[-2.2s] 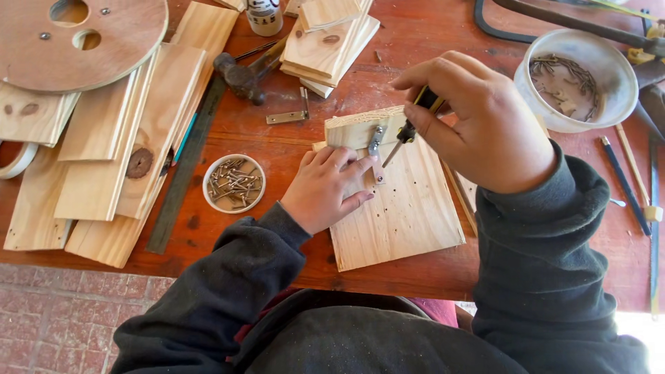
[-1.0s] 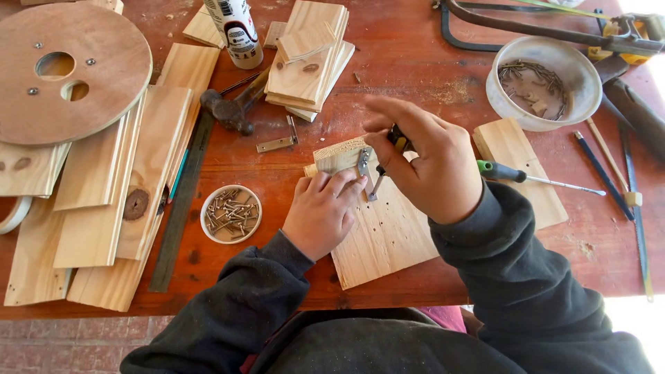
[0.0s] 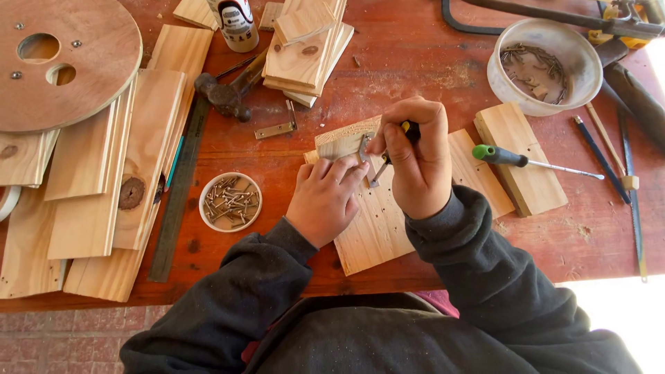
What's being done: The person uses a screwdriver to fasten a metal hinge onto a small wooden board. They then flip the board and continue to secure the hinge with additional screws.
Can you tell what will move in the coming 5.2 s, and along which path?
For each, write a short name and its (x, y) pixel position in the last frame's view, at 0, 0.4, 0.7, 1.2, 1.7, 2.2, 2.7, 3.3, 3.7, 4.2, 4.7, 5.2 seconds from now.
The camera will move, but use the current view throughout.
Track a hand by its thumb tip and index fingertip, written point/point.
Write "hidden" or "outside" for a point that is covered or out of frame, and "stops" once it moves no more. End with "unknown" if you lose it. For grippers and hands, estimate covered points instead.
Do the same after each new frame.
black and yellow screwdriver: (399, 145) (412, 147) (398, 152) (386, 161) (399, 132) (409, 147) (411, 162) (396, 138) (397, 135) (387, 155) (396, 129) (394, 142)
left hand: (351, 195)/(366, 166) (351, 194)/(365, 166) (351, 193)/(366, 167) (351, 195)/(367, 165) (352, 195)/(365, 164) (381, 181)/(386, 172) (384, 180)/(378, 179) (386, 172)/(372, 170) (381, 177)/(370, 176) (382, 177)/(367, 181) (380, 182)/(374, 178) (377, 181)/(376, 177)
right hand: (395, 124)/(390, 118) (407, 128)/(416, 121) (422, 129)/(387, 139) (401, 132)/(379, 143) (409, 104)/(392, 138) (421, 136)/(399, 160) (406, 142)/(385, 150) (409, 105)/(377, 118) (384, 116)/(371, 136) (386, 139)/(387, 168) (400, 101)/(368, 101) (392, 126)/(370, 117)

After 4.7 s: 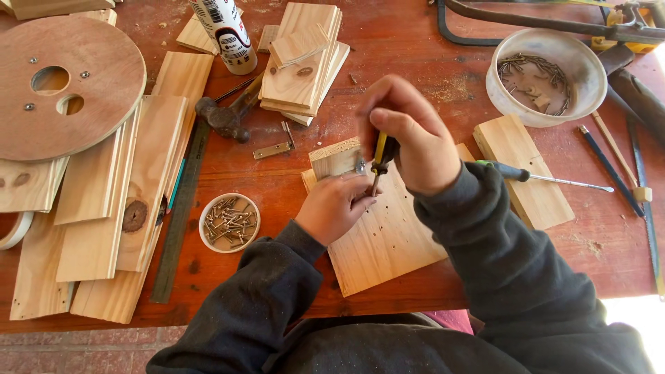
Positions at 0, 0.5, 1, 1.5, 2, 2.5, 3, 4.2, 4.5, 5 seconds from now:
black and yellow screwdriver: (383, 152) (382, 163) (383, 151) (390, 152) (369, 165) (370, 165) (364, 171) (360, 158) (381, 151) (376, 149)
left hand: (377, 199)/(371, 195) (375, 198)/(373, 194) (376, 199)/(373, 196) (378, 199)/(373, 194) (373, 202)/(364, 198) (376, 201)/(369, 196) (373, 200)/(360, 207) (376, 200)/(371, 197) stops
right hand: (385, 125)/(356, 125) (379, 149)/(358, 139) (386, 103)/(381, 101) (405, 128)/(375, 145) (363, 127)/(341, 146) (361, 144)/(364, 137) (354, 149)/(346, 160) (356, 133)/(342, 130) (395, 119)/(362, 122) (393, 114)/(350, 123)

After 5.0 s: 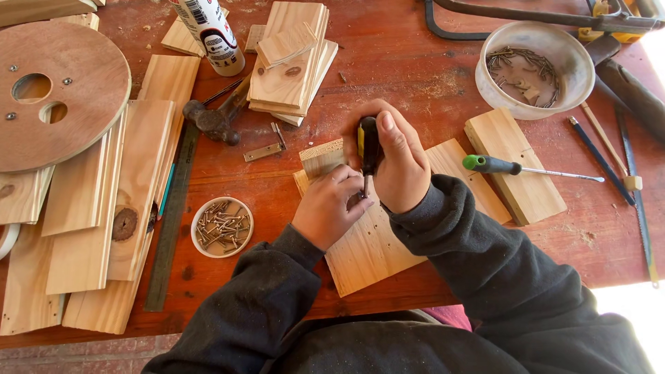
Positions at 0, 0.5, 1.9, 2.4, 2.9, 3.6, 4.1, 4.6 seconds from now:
black and yellow screwdriver: (368, 150) (361, 163) (370, 164) (383, 157) (361, 155) (369, 163) (378, 158) (371, 153)
right hand: (383, 113)/(341, 123) (369, 142)/(339, 146) (386, 141)/(364, 136) (418, 125)/(369, 129) (371, 120)/(343, 122) (380, 144)/(356, 137) (406, 127)/(363, 123) (377, 124)/(368, 112)

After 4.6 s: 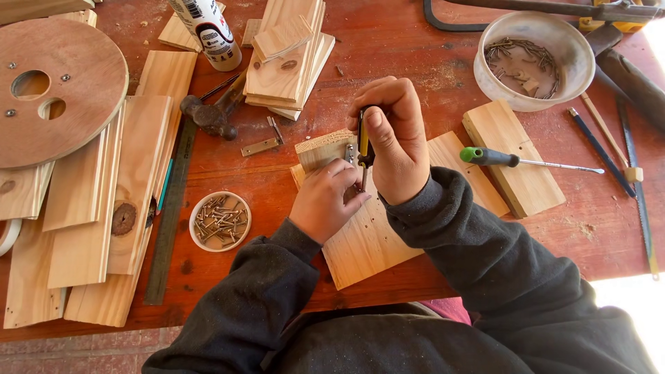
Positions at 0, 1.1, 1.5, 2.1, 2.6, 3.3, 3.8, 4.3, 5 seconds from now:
black and yellow screwdriver: (366, 143) (368, 140) (372, 145) (401, 124) (383, 132) (380, 147) (390, 149) (364, 149) (366, 136)
right hand: (371, 113)/(362, 103) (381, 117)/(349, 106) (379, 132)/(370, 113) (441, 79)/(402, 91) (411, 93)/(377, 108) (403, 108)/(370, 128) (390, 116)/(383, 131) (369, 119)/(359, 119) (370, 108)/(348, 106)

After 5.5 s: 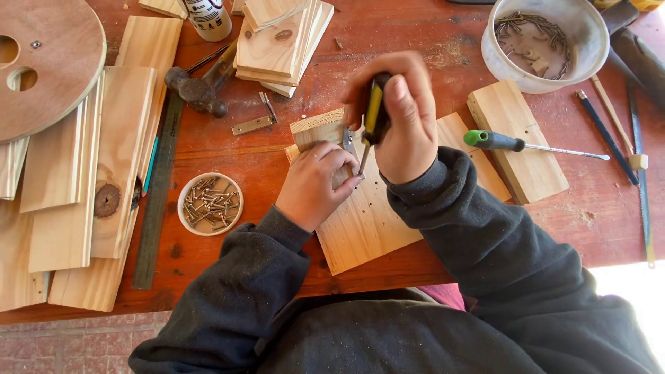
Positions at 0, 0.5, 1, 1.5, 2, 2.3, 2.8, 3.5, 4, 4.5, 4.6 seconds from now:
black and yellow screwdriver: (374, 116) (370, 116) (421, 104) (395, 117) (388, 120) (388, 120) (388, 117) (386, 121) (373, 130) (382, 127) (383, 127)
small metal screw: (359, 177) (360, 176) (360, 173) (358, 171) (356, 173) (357, 171) (357, 172) (335, 175) (220, 209) hidden hidden
left hand: (357, 178)/(352, 171) (358, 178)/(353, 171) (361, 177)/(358, 172) (361, 174)/(354, 171) (361, 167)/(349, 165) (367, 167)/(347, 168) (364, 169)/(350, 167) (344, 179)/(328, 178) (217, 212)/(220, 205) (236, 190)/(237, 179) (270, 173)/(270, 158)
right hand: (387, 88)/(375, 81) (395, 86)/(364, 81) (455, 50)/(405, 83) (428, 67)/(384, 94) (416, 71)/(372, 97) (417, 72)/(374, 97) (417, 69)/(372, 95) (416, 74)/(371, 97) (400, 88)/(368, 102) (428, 87)/(379, 102) (425, 85)/(378, 101)

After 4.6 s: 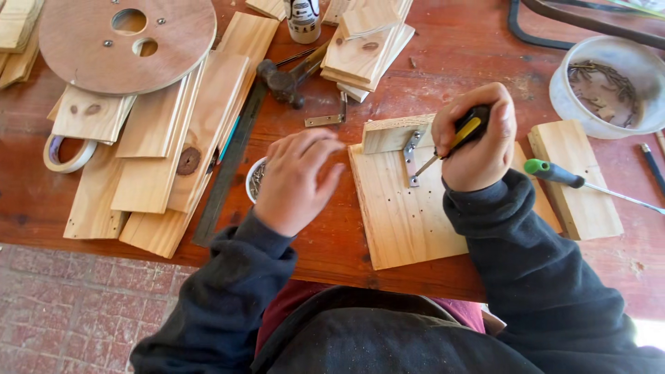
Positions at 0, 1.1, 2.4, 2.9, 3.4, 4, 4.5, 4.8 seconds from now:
black and yellow screwdriver: (459, 135) (555, 136) (528, 123) (512, 131) (501, 148) (483, 146) (473, 158) (479, 154)
small wooden board: (400, 134) (405, 117) (420, 176) (419, 170) (422, 161) (406, 156) (404, 153) (399, 157)
metal angle hinge: (409, 155) (416, 141) (417, 161) (412, 174) (428, 178) (417, 175) (418, 168) hidden
left hand: (336, 163)/(340, 149) (401, 114)/(391, 113) (386, 181)/(410, 141) (411, 214)/(402, 163) (426, 171)/(417, 176) (413, 208)/(416, 194) (421, 203)/(419, 194) (419, 205)/(414, 196)
right hand: (511, 103)/(458, 112) (656, 97)/(570, 112) (570, 85)/(519, 99) (553, 85)/(505, 103) (529, 115)/(484, 132) (512, 119)/(476, 137) (494, 129)/(459, 158) (482, 147)/(454, 167)

